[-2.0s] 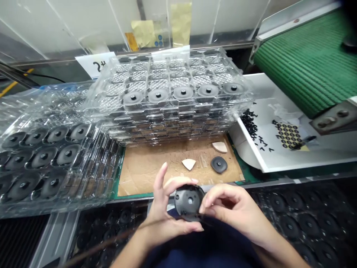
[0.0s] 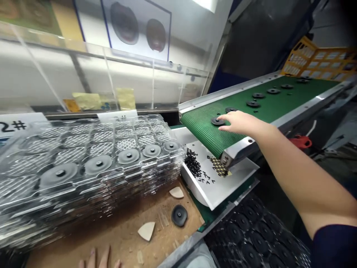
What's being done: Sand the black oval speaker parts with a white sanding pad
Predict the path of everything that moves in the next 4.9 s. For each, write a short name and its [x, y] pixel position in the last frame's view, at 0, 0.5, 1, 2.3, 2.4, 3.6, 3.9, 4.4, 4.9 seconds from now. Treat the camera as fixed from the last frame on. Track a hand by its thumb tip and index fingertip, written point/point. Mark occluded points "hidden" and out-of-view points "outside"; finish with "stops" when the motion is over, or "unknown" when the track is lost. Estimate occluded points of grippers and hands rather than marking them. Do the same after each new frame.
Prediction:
black oval speaker part: [219, 121] [193, 135] outside outside [90, 267] [102, 259] [102, 258] [99, 255] [99, 259]
white wedge-shaped sanding pad: [147, 231] [147, 231] [147, 231] [121, 251] [123, 246] [132, 262] [128, 263] [120, 267] [126, 247]
right hand: [218, 128]/[217, 120] [190, 147]/[185, 123] outside/[122, 241] [127, 254]/[107, 256] [128, 255]/[107, 260] [137, 257]/[120, 259] [134, 262]/[116, 264] [128, 261]/[112, 258] [128, 257]/[114, 253]

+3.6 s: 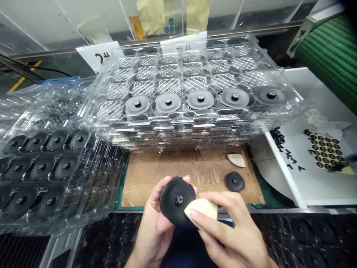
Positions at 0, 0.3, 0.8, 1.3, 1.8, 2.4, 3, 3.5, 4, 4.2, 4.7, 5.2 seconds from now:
black oval speaker part: [178, 200] [176, 196] [172, 190] [172, 192] [172, 188] [167, 185] [177, 197] [180, 196] [187, 218] [191, 230] [182, 213] [179, 202]
white wedge-shaped sanding pad: [202, 211] [198, 209] [189, 207] [194, 192] [183, 192] [194, 198] [178, 189] [185, 202] [180, 195] [182, 203] [199, 188] [183, 202]
left hand: [175, 213]/[169, 179] [175, 216]/[163, 181] [176, 208]/[158, 182] [174, 208]/[159, 179] [178, 201]/[164, 178] [160, 197]/[161, 172] [175, 196]/[182, 177] [177, 197]/[181, 178] [190, 216]/[195, 194] [185, 215]/[197, 220] [166, 216]/[188, 195] [173, 208]/[178, 181]
right hand: [207, 210]/[191, 204] [203, 212]/[187, 206] [197, 207]/[182, 196] [196, 203]/[183, 193] [184, 201]/[169, 193] [198, 204]/[187, 196] [193, 191]/[182, 181] [182, 207]/[169, 206] [199, 206]/[181, 205] [189, 212]/[174, 211] [197, 187]/[192, 179] [195, 204]/[184, 193]

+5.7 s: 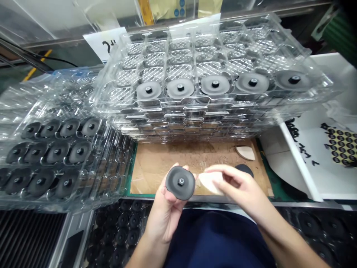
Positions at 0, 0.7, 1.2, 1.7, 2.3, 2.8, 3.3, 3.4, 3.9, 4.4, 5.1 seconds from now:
black oval speaker part: [180, 182] [183, 173] [183, 195] [199, 217] [200, 199] [192, 194] [186, 189] [185, 188] [187, 183] [187, 189] [196, 191]
white wedge-shaped sanding pad: [211, 182] [211, 172] [181, 181] [197, 177] [215, 172] [191, 177] [185, 160] [198, 160] [192, 170] [205, 200] [212, 181]
left hand: [171, 191]/[178, 167] [175, 175]/[181, 161] [185, 194]/[188, 169] [190, 204]/[201, 182] [192, 205]/[204, 182] unknown
right hand: [209, 179]/[202, 176] [211, 171]/[206, 164] [193, 187]/[178, 180] [191, 205]/[175, 214] [221, 182]/[207, 174] [206, 196]/[183, 188] [196, 174]/[180, 169] [198, 165]/[190, 159] [201, 172]/[191, 162] [202, 196]/[189, 195] [212, 179]/[206, 176]

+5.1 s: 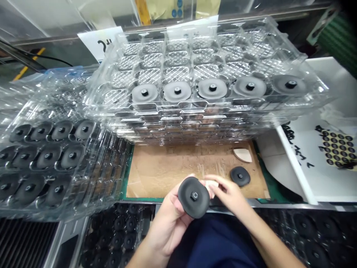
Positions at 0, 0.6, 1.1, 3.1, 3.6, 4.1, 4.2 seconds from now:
black oval speaker part: [194, 197] [180, 204] [193, 216] hidden hidden hidden hidden
black oval speaker part: hidden hidden hidden hidden outside [336, 105] [305, 132]
white wedge-shaped sanding pad: [210, 185] [195, 172] [195, 167] stops
left hand: [183, 198]/[193, 178] [161, 199]/[184, 185] [200, 230]/[170, 195] [137, 248]/[139, 234] unknown
right hand: [210, 182]/[204, 179] [200, 168]/[192, 165] [211, 191]/[202, 185] [164, 224]/[158, 218] outside unknown

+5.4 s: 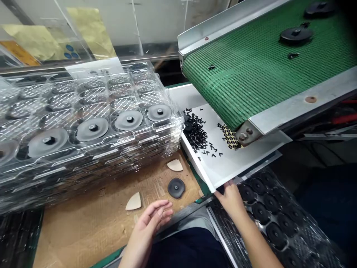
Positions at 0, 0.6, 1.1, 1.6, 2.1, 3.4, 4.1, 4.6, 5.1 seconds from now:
black oval speaker part: [189, 126] [191, 129] [202, 146] [104, 247] outside outside outside outside [70, 257]
white wedge-shaped sanding pad: [134, 202] [134, 202] [134, 202] [134, 202] [134, 210] outside [110, 208] [143, 236] [85, 255]
left hand: [163, 205]/[167, 202] [156, 210]/[160, 206] unknown
right hand: [214, 186]/[216, 177] [193, 136]/[192, 128] [197, 150]/[203, 138] outside/[128, 220] [129, 216]/[132, 207] outside [98, 228]/[98, 220] [131, 227]/[134, 229] outside

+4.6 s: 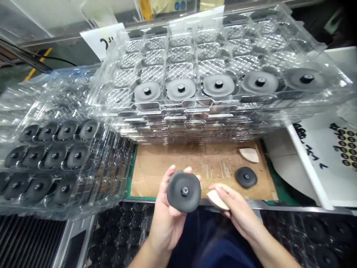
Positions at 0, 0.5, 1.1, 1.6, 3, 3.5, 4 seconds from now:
black oval speaker part: [184, 191] [194, 186] [209, 197] [219, 236] [189, 199] [208, 214] [199, 203]
white wedge-shaped sanding pad: [218, 199] [204, 191] [230, 204] [201, 206] [191, 220] [235, 215] [179, 225]
left hand: [186, 201]/[176, 169] [193, 188]/[192, 171] [207, 204]/[202, 174] [216, 210]/[218, 191] [192, 211]/[187, 179] [202, 241]/[200, 185] [193, 217]/[204, 188]
right hand: [215, 187]/[208, 189] [201, 195]/[189, 198] [230, 201]/[217, 203] [221, 198]/[201, 203] [200, 214]/[182, 203] [236, 220]/[218, 209] [197, 227]/[175, 227]

